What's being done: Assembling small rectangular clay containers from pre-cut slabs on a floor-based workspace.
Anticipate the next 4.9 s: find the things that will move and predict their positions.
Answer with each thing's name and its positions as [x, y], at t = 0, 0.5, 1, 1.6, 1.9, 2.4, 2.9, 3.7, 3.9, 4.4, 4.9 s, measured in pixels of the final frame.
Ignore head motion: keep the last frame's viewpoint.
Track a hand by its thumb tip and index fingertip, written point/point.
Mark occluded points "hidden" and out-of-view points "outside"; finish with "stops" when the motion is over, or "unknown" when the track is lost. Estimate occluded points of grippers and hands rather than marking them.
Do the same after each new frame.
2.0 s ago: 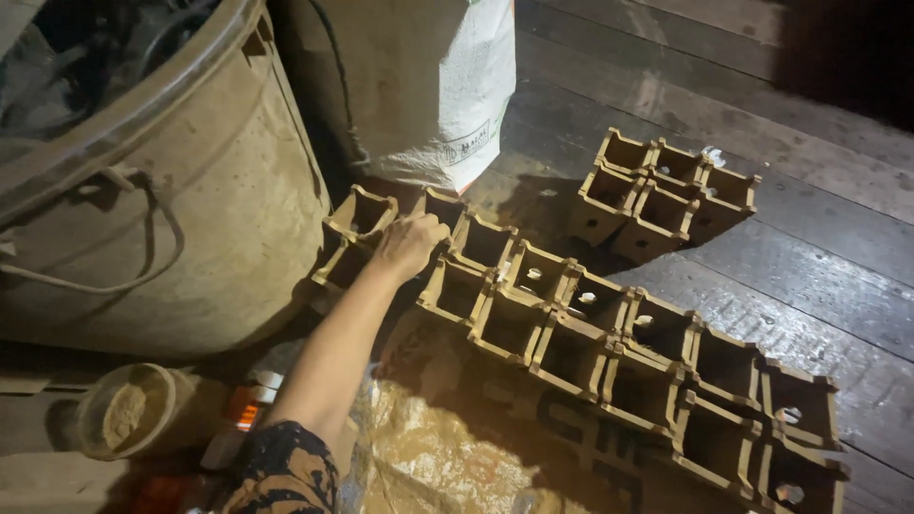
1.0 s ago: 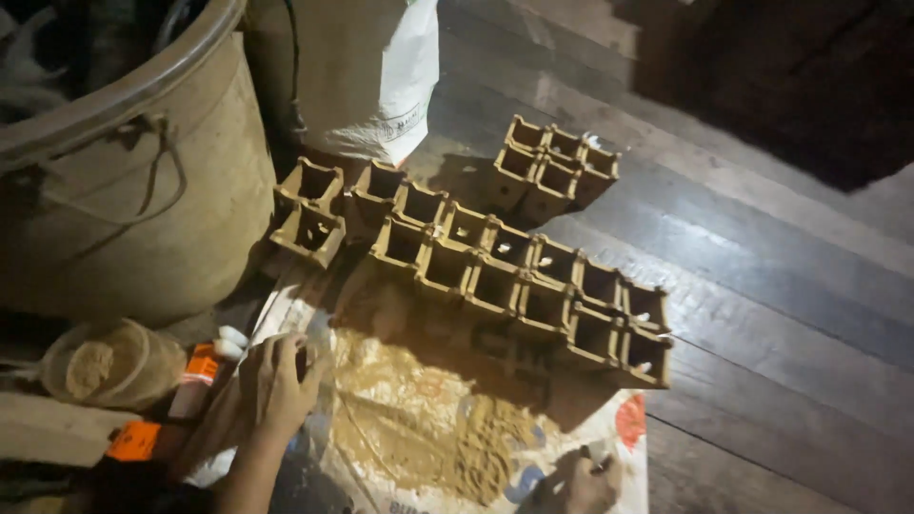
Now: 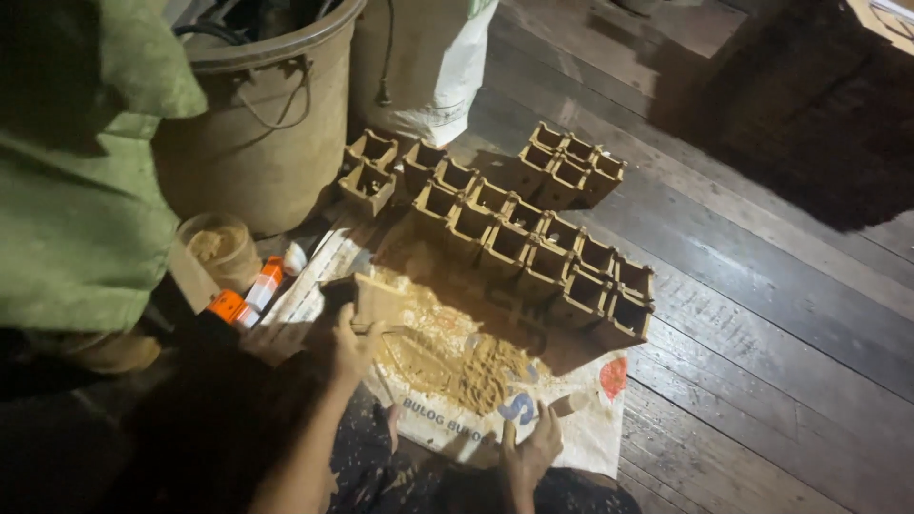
small brown grooved rectangular container: [374, 303] [432, 323] [451, 311] [441, 297] [435, 285] [437, 291] [460, 324] [471, 355] [472, 356] [474, 358] [474, 351]
left hand: [379, 324]/[356, 306] [426, 334]/[390, 318] [434, 306]/[435, 307] [427, 294]/[420, 288] [414, 280]/[392, 288] [415, 289]/[409, 294] [461, 330]/[453, 321] [453, 362]/[449, 347] [456, 362]/[451, 350] [460, 363]/[450, 355] [473, 356]/[458, 351]
right hand: [510, 423]/[543, 403] [499, 416]/[509, 399] [508, 431]/[513, 403] [530, 389]/[547, 373] [462, 351]/[469, 318] [465, 347]/[484, 316] [528, 378]/[527, 371] [505, 357]/[510, 353] [503, 349]/[512, 341] stops

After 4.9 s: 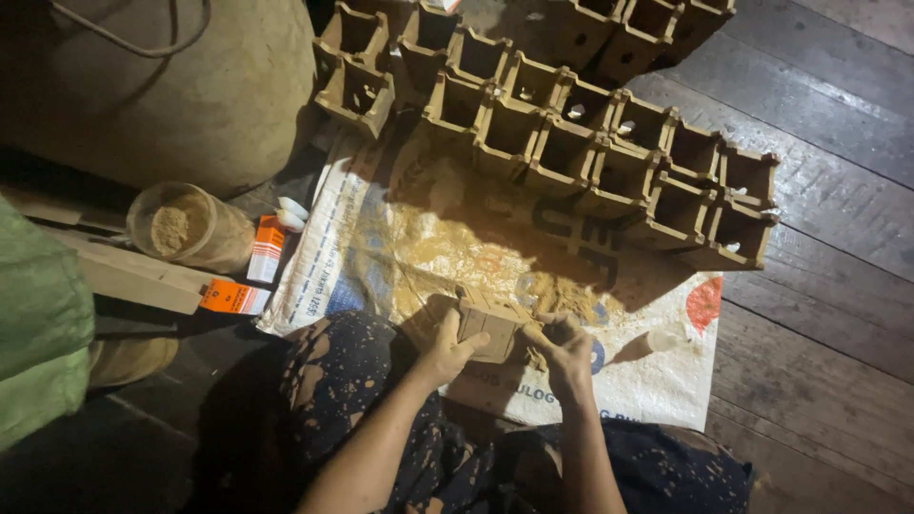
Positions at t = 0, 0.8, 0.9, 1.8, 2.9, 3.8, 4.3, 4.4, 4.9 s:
left hand: [491, 339]/[472, 331] [489, 351]/[470, 330] [491, 354]/[469, 330] [493, 355]/[474, 325] [494, 342]/[476, 327] [498, 350]/[479, 335] [496, 348]/[468, 331] [498, 355]/[471, 332] [491, 358]/[476, 326]
right hand: [518, 328]/[534, 314] [546, 327]/[544, 329] [550, 326]/[551, 325] [519, 325]/[527, 305] [502, 337]/[513, 316] [500, 336]/[510, 311] [555, 331]/[560, 317] [550, 336]/[557, 331] [529, 313]/[532, 320]

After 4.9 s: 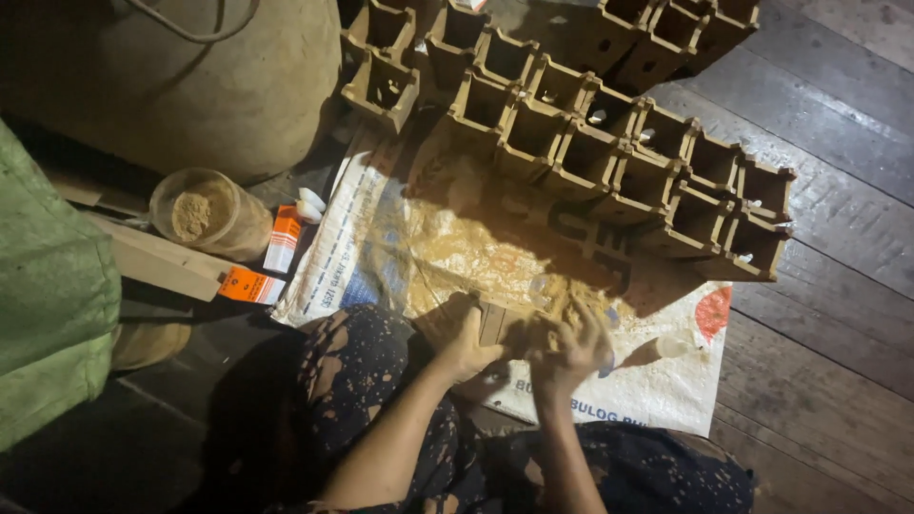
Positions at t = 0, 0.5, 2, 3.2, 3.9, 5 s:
left hand: [504, 358]/[489, 325] [487, 359]/[492, 327] [514, 361]/[489, 327] [479, 360]/[481, 317] [508, 356]/[484, 331] [506, 360]/[484, 331]
right hand: [545, 315]/[548, 322] [497, 332]/[503, 306] [560, 333]/[567, 327] [503, 294]/[508, 290] [575, 334]/[577, 332] [546, 329]/[562, 314]

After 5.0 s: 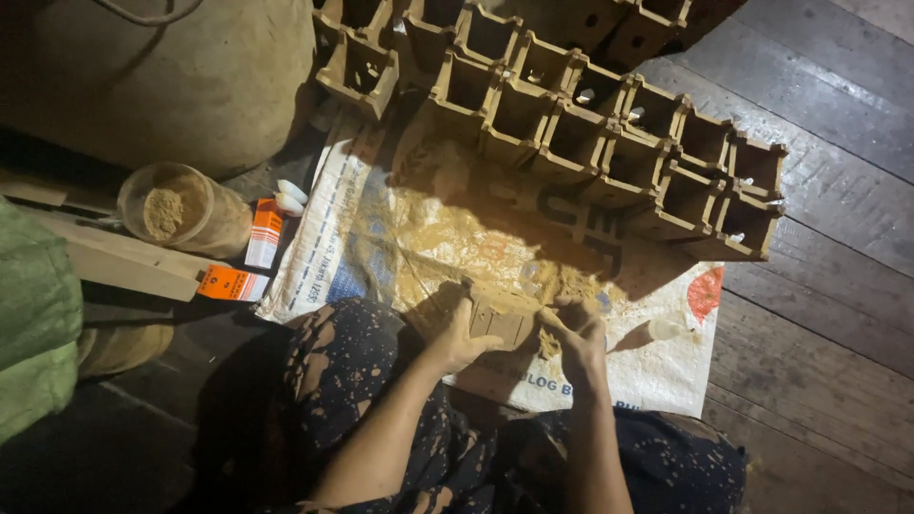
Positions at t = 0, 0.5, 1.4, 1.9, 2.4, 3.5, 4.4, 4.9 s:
left hand: [498, 348]/[475, 320] [498, 351]/[472, 324] [497, 346]/[481, 321] [491, 343]/[480, 321] [500, 347]/[481, 321] [501, 344]/[475, 318] [472, 344]/[482, 302] [503, 344]/[481, 318]
right hand: [538, 316]/[553, 300] [545, 303]/[549, 294] [511, 330]/[514, 315] [496, 331]/[494, 311] [513, 333]/[515, 314] [560, 323]/[564, 323] [497, 288]/[506, 270] [567, 316]/[569, 318]

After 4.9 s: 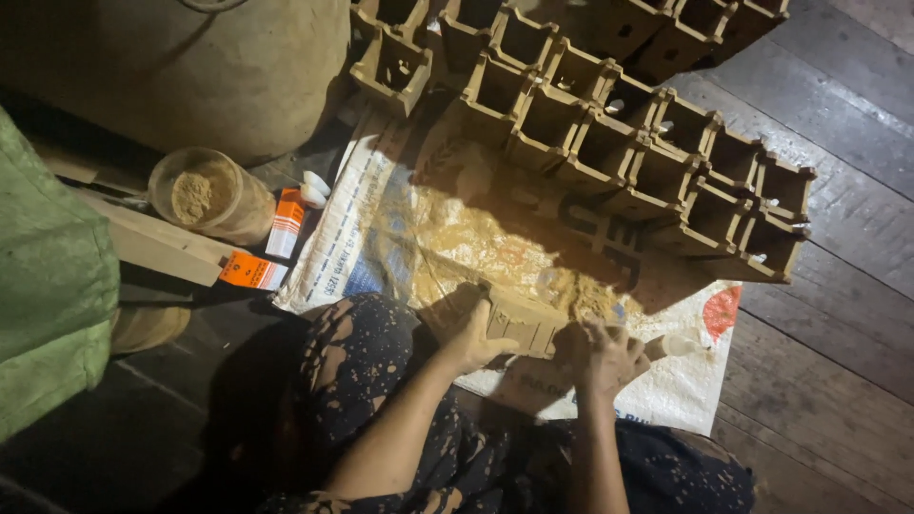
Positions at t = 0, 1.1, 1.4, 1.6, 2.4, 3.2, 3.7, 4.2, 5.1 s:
small brown grooved rectangular container: [521, 324] [501, 309] [510, 310] [506, 306] [521, 324] stops
small white glue bottle: [680, 344] [680, 344] [680, 344] [680, 344] [681, 352] [524, 364] [524, 371] [515, 366] [543, 378]
left hand: [517, 353]/[496, 325] [490, 366]/[492, 326] [495, 354]/[495, 321] [496, 350]/[494, 320] [518, 354]/[493, 325] [513, 345]/[486, 305] [509, 343]/[501, 312] [514, 343]/[483, 297] [505, 349]/[502, 319]
right hand: [582, 329]/[583, 331] [490, 322]/[492, 293] [503, 323]/[500, 298] [488, 323]/[485, 296] [659, 354]/[704, 377] [529, 384]/[532, 363] [527, 400]/[527, 371] [518, 383]/[524, 367] [533, 392]/[544, 370]

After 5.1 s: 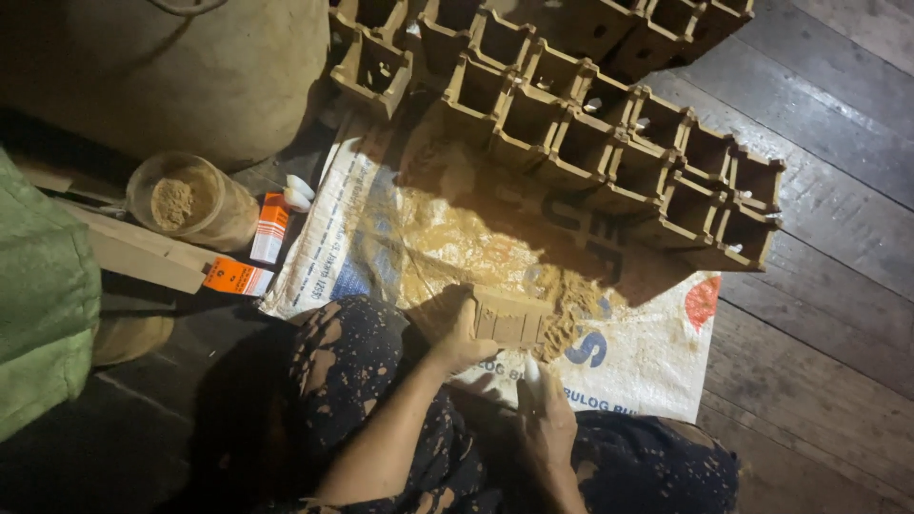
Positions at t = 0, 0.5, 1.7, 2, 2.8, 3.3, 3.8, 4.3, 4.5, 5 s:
small white glue bottle: [531, 373] [517, 321] [492, 314] [491, 314] [499, 317] [512, 321] [522, 323] [534, 323] [538, 325] [545, 325]
left hand: [493, 345]/[489, 316] [466, 291]/[458, 289] [463, 293]/[483, 326] [462, 292]/[485, 333] [464, 291]/[497, 321] [462, 291]/[481, 322] [460, 291]/[476, 329] [463, 292]/[486, 290] [462, 291]/[499, 312] [463, 291]/[467, 290]
right hand: [522, 387]/[532, 365] [511, 333]/[525, 317] [495, 328]/[501, 310] [497, 330]/[500, 308] [503, 330]/[508, 312] [512, 329]/[518, 314] [519, 330]/[528, 316] [528, 327]/[537, 321] [530, 328]/[542, 321] [539, 330]/[550, 324]

